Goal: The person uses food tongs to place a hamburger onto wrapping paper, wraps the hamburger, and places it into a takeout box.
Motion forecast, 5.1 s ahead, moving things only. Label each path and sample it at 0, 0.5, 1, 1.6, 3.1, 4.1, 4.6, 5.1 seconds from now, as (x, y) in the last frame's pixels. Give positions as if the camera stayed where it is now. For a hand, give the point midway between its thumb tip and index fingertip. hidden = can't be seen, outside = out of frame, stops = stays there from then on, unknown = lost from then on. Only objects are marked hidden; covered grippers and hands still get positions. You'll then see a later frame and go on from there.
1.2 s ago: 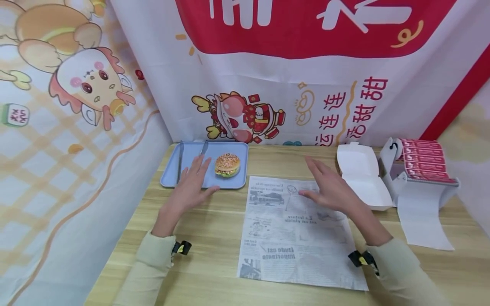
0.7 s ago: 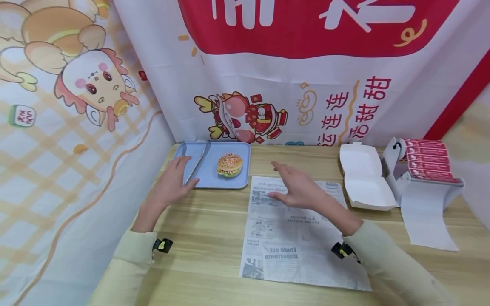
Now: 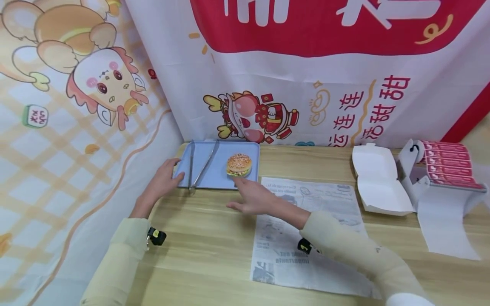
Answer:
metal food tongs: (200, 165) (200, 165) (201, 162) (202, 164) (200, 160) (240, 166) (248, 167) (254, 171)
right hand: (224, 190) (201, 180) (193, 165) (200, 168) (208, 168) (248, 174) (257, 175) (263, 179)

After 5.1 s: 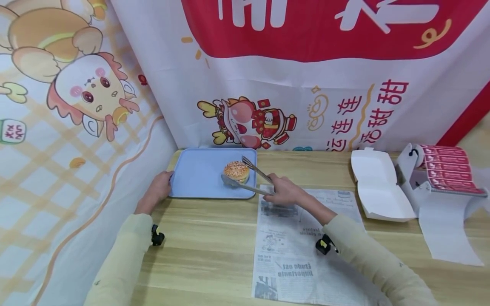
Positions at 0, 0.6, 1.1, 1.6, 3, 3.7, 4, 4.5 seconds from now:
metal food tongs: (252, 179) (254, 181) (258, 182) (267, 180) (311, 213) (336, 230) (343, 235) (346, 237)
sesame bun hamburger: (236, 173) (237, 173) (240, 173) (247, 170) (284, 196) (306, 215) (313, 219) (316, 223)
right hand: (261, 187) (261, 189) (265, 188) (274, 189) (322, 220) (347, 238) (355, 242) (357, 247)

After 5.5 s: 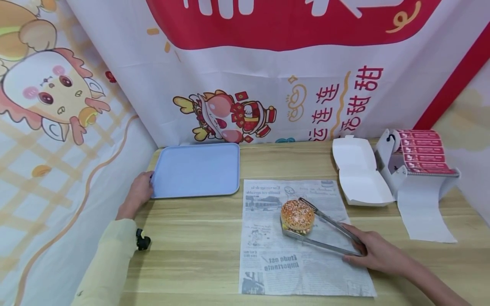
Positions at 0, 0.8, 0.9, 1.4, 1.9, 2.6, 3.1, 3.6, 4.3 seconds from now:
metal food tongs: (325, 231) (332, 229) (332, 227) (318, 211) (290, 197) (247, 168) (225, 162) (208, 163) (213, 166)
right hand: (336, 239) (341, 237) (340, 236) (327, 226) (301, 210) (256, 182) (234, 177) (213, 178) (211, 179)

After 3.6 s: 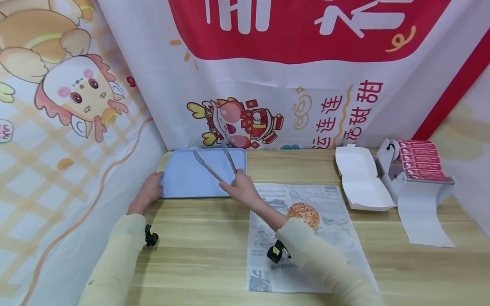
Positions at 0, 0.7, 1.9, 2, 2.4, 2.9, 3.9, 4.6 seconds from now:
metal food tongs: (220, 164) (223, 168) (223, 172) stops
left hand: (158, 178) (159, 179) (159, 179) (159, 180) (159, 181) (161, 180) (222, 193) (246, 210)
right hand: (224, 179) (220, 180) (220, 180) (220, 178) (222, 175) (223, 168) (268, 173) (273, 187)

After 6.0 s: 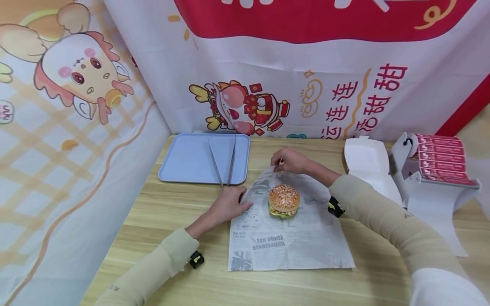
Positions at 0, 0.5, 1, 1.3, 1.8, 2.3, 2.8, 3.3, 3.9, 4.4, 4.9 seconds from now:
newsprint wrapping paper: (287, 218) (284, 221) (285, 221) (285, 222) (284, 223) (285, 223) (287, 222) (286, 225) (285, 224) (276, 222) (274, 210)
left hand: (244, 202) (245, 202) (262, 200) (277, 206) (280, 210) (281, 210) (281, 209) (283, 206) (281, 205) (281, 205) (279, 202)
right hand: (270, 171) (275, 172) (283, 176) (283, 177) (281, 172) (279, 173) (292, 166) (316, 202) (320, 229) (308, 211) (294, 188)

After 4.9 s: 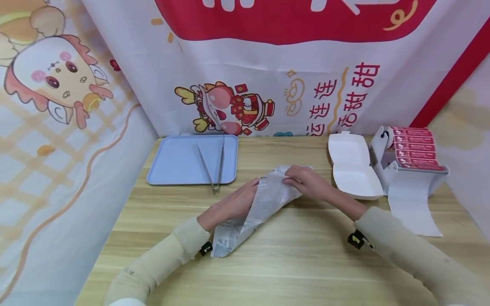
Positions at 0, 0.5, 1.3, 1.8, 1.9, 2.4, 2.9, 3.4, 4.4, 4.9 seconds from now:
newsprint wrapping paper: (263, 205) (264, 205) (263, 208) (261, 208) (262, 209) (267, 210) (277, 215) (280, 214) (280, 214) (282, 217)
left hand: (267, 198) (262, 197) (255, 197) (245, 187) (254, 189) (264, 194) (270, 200) (274, 204) (273, 203) (277, 204)
right hand: (282, 183) (272, 181) (262, 188) (261, 187) (260, 187) (271, 187) (275, 196) (284, 189) (279, 188) (283, 169)

